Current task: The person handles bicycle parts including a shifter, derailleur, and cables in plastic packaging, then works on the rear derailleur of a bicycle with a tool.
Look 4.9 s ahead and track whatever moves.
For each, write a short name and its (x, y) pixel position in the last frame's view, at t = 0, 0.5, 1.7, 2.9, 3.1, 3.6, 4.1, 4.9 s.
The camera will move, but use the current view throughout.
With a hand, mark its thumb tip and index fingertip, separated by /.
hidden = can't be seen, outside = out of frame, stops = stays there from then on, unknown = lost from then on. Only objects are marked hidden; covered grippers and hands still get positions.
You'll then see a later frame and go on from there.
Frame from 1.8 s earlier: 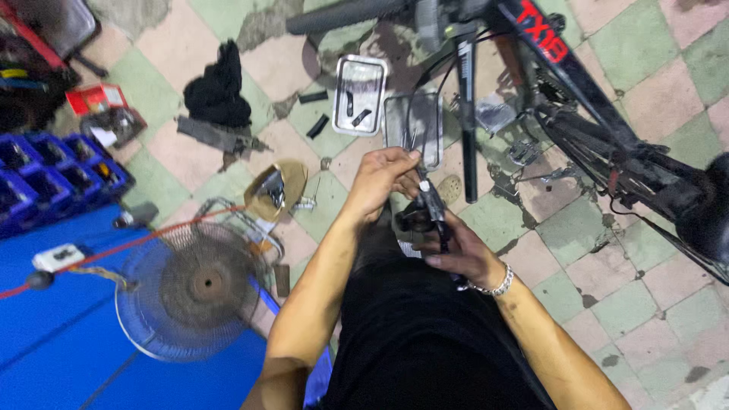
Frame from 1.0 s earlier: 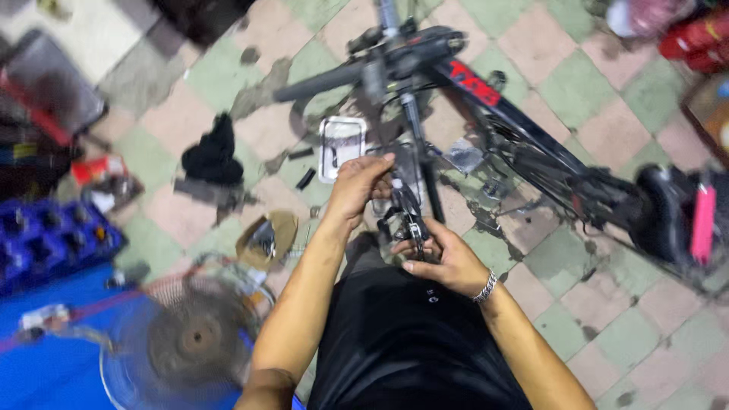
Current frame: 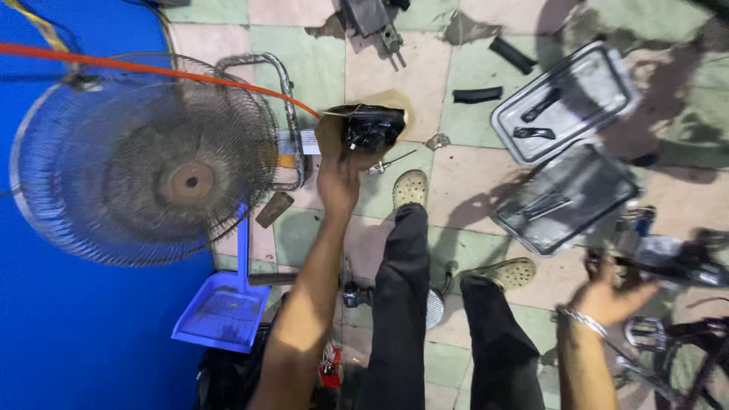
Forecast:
black brake-shift lever with cable housing: (672, 262) hidden (712, 218) stops
brown paper bag: (362, 131) (370, 142) (417, 150) stops
clear cable packet with blue-black header: hidden hidden (442, 211) (550, 281) (566, 283) (573, 283) (579, 281) (569, 280)
left hand: (352, 159)/(340, 143) (362, 143)/(364, 137) (397, 233)/(394, 224) (474, 298)/(467, 279) (487, 300)/(478, 287) (495, 297)/(484, 283) (502, 290)/(491, 281) (498, 289)/(489, 280)
right hand: (597, 258)/(656, 270) (473, 263)/(475, 251) (506, 249)/(492, 236) (629, 346)/(614, 320) (646, 350)/(629, 320) (660, 356)/(642, 327) (655, 349)/(637, 317) (639, 340)/(623, 310)

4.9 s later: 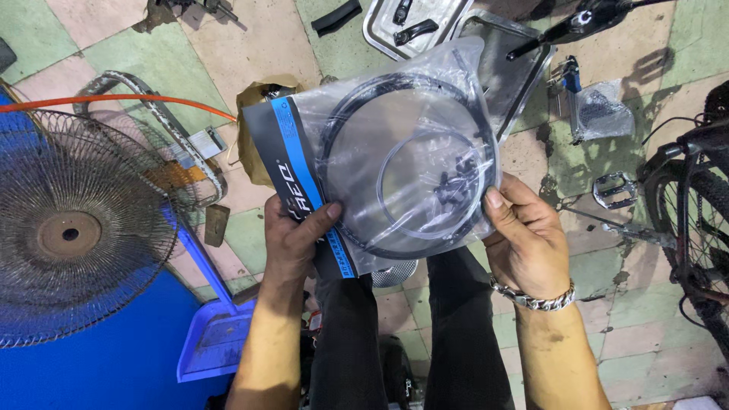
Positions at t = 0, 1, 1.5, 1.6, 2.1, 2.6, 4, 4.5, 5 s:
clear cable packet with blue-black header: (376, 163) (432, 243) (425, 220) (420, 195) (355, 76) stops
black brake-shift lever with bare wire: hidden hidden hidden hidden (279, 182) hidden (385, 194) (398, 182) (372, 152)
left hand: (336, 208)/(329, 203) (386, 232)/(375, 237) (376, 218)/(370, 224) (344, 199)/(337, 197) (311, 182)/(303, 188) (350, 246)/(347, 258) (389, 276)/(390, 276) (370, 189)/(369, 184) (320, 123)/(305, 107)
right hand: (493, 197)/(474, 172) (482, 261)/(479, 248) (464, 228)/(463, 221) (455, 205)/(457, 200) (363, 160)/(360, 158) (336, 170)/(317, 185) (399, 199)/(388, 204) (403, 196)/(409, 187) (385, 160)/(383, 149)

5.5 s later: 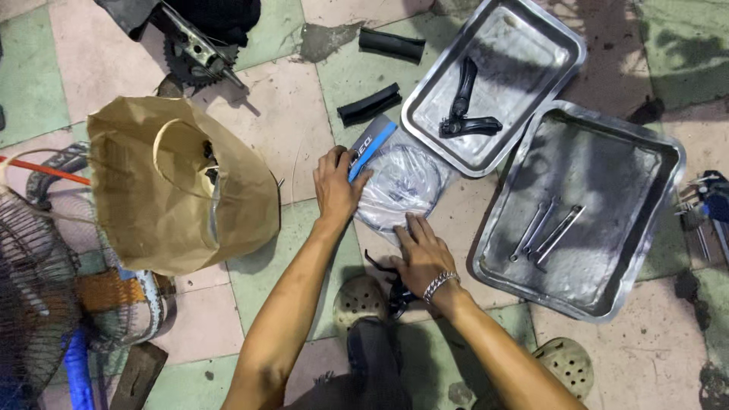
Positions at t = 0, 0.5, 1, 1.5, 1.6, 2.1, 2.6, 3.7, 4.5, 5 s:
clear cable packet with blue-black header: (395, 179) (395, 195) (387, 205) (388, 209) (388, 209) (395, 209) (399, 209) (399, 202) (390, 214) (325, 148)
left hand: (369, 174)/(354, 152) (354, 192)/(350, 188) (330, 210)/(328, 208) (329, 211)/(326, 207) (329, 211)/(327, 207) (331, 213)/(329, 211) (336, 210)/(337, 211) (335, 213)/(333, 213) (333, 213)/(316, 194) (311, 177)/(302, 171)
right hand: (394, 260)/(398, 225) (419, 252)/(445, 223) (459, 231)/(454, 220) (459, 247)/(454, 238) (460, 249)/(456, 240) (471, 243)/(468, 231) (479, 231)/(471, 223) (479, 230)/(473, 218) (455, 234)/(451, 222) (434, 256)/(427, 240)

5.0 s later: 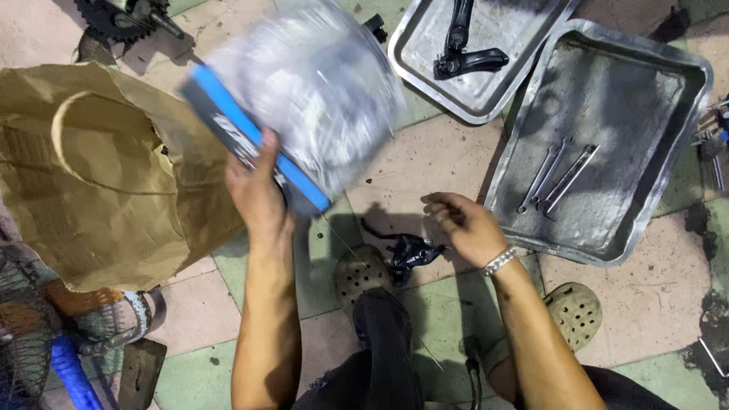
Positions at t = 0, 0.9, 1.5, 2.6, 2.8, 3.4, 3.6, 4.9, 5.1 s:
brown paper bag: (114, 177) (117, 204) (160, 225) (140, 201) stops
clear cable packet with blue-black header: (298, 105) (245, 11) stops
clear cable packet with blue-black header: hidden (183, 190) (82, 250) (356, 361) (365, 378) (383, 377) (443, 267) (440, 181) (431, 183)
black brake-shift lever with bare wire: (410, 252) (410, 252) (410, 252) (410, 252) (410, 252) (410, 252) (410, 252) (340, 187) (341, 173)
left hand: (287, 143)/(274, 137) (241, 301)/(226, 266) (92, 270)/(72, 259) outside/(234, 365) outside/(239, 362) outside/(260, 368) (275, 337)/(281, 288) (349, 229)/(337, 205) (319, 162)/(310, 151)
right hand: (437, 217)/(428, 200) (246, 234)/(251, 175) (252, 268)/(276, 206) (440, 342)/(452, 293) (450, 359)/(462, 309) (450, 355)/(467, 319) (490, 289)/(507, 261) (482, 202)/(484, 178) (466, 201)/(467, 184)

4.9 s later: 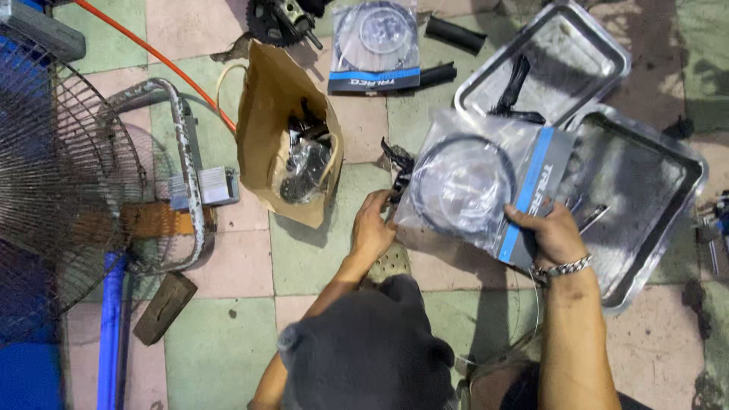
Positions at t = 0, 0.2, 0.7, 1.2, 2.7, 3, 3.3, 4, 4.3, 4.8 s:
clear cable packet with blue-black header: (375, 48) (375, 48) (380, 54) (404, 129) (403, 140) (405, 138) (404, 139) (388, 165) (386, 166) (386, 174)
clear cable packet with blue-black header: (481, 188) (471, 193) (480, 188) (476, 195) (543, 189) (544, 190) (535, 185) (487, 167) (491, 166) (495, 169)
left hand: (396, 215)/(392, 193) (384, 162)/(378, 153) (384, 91)/(382, 93) (383, 155)/(386, 152) (352, 174)/(362, 158) (357, 175)/(366, 160) (357, 175)/(365, 162) (362, 181)/(376, 176) (360, 184)/(376, 180) (362, 189)/(371, 190)
right hand: (511, 210)/(515, 195) (496, 214)/(499, 202) (501, 210)/(504, 202) (498, 220)/(502, 214) (567, 223)/(571, 201) (567, 223)/(569, 205) (561, 218)/(562, 208) (510, 202)/(516, 197) stops

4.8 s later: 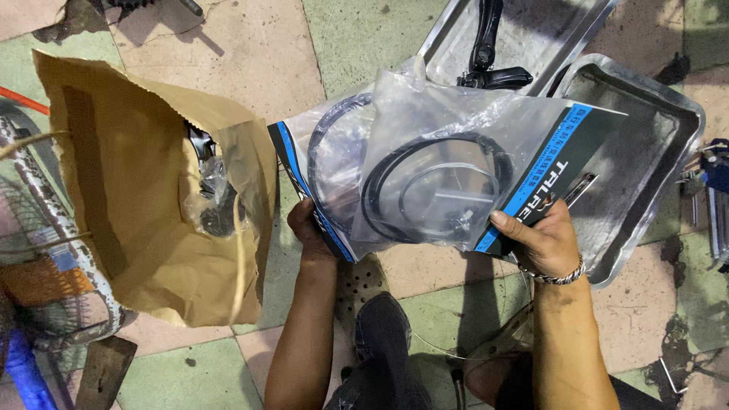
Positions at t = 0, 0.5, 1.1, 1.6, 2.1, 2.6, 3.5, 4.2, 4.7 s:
brown paper bag: (162, 194) (162, 194) (162, 194) outside (122, 198) stops
clear cable packet with blue-black header: (333, 171) (376, 169) outside stops
clear cable packet with blue-black header: (473, 169) (449, 177) (330, 37) stops
black rear derailleur in plastic wrap: (216, 196) (216, 196) (216, 196) (216, 196) (206, 213) (192, 235) (431, 224) (405, 260) (408, 255)
black and silver front derailleur: (202, 143) (202, 143) (202, 143) (202, 143) hidden hidden (177, 163) (29, 215) (348, 227)
left hand: (307, 200)/(318, 199) (347, 185)/(350, 186) (220, 284)/(225, 261) outside/(213, 369) (268, 158)/(258, 140) (182, 257)/(149, 212) (132, 191)/(134, 183) (19, 274)/outside (352, 254)/(347, 223)
right hand: (497, 216)/(507, 210) (462, 207)/(469, 198) (354, 200)/(353, 176) (296, 278)/(269, 210) (310, 312)/(334, 312) (298, 348)/(311, 314) (441, 227)/(428, 211) (396, 288)/(423, 232) (406, 288)/(429, 252)

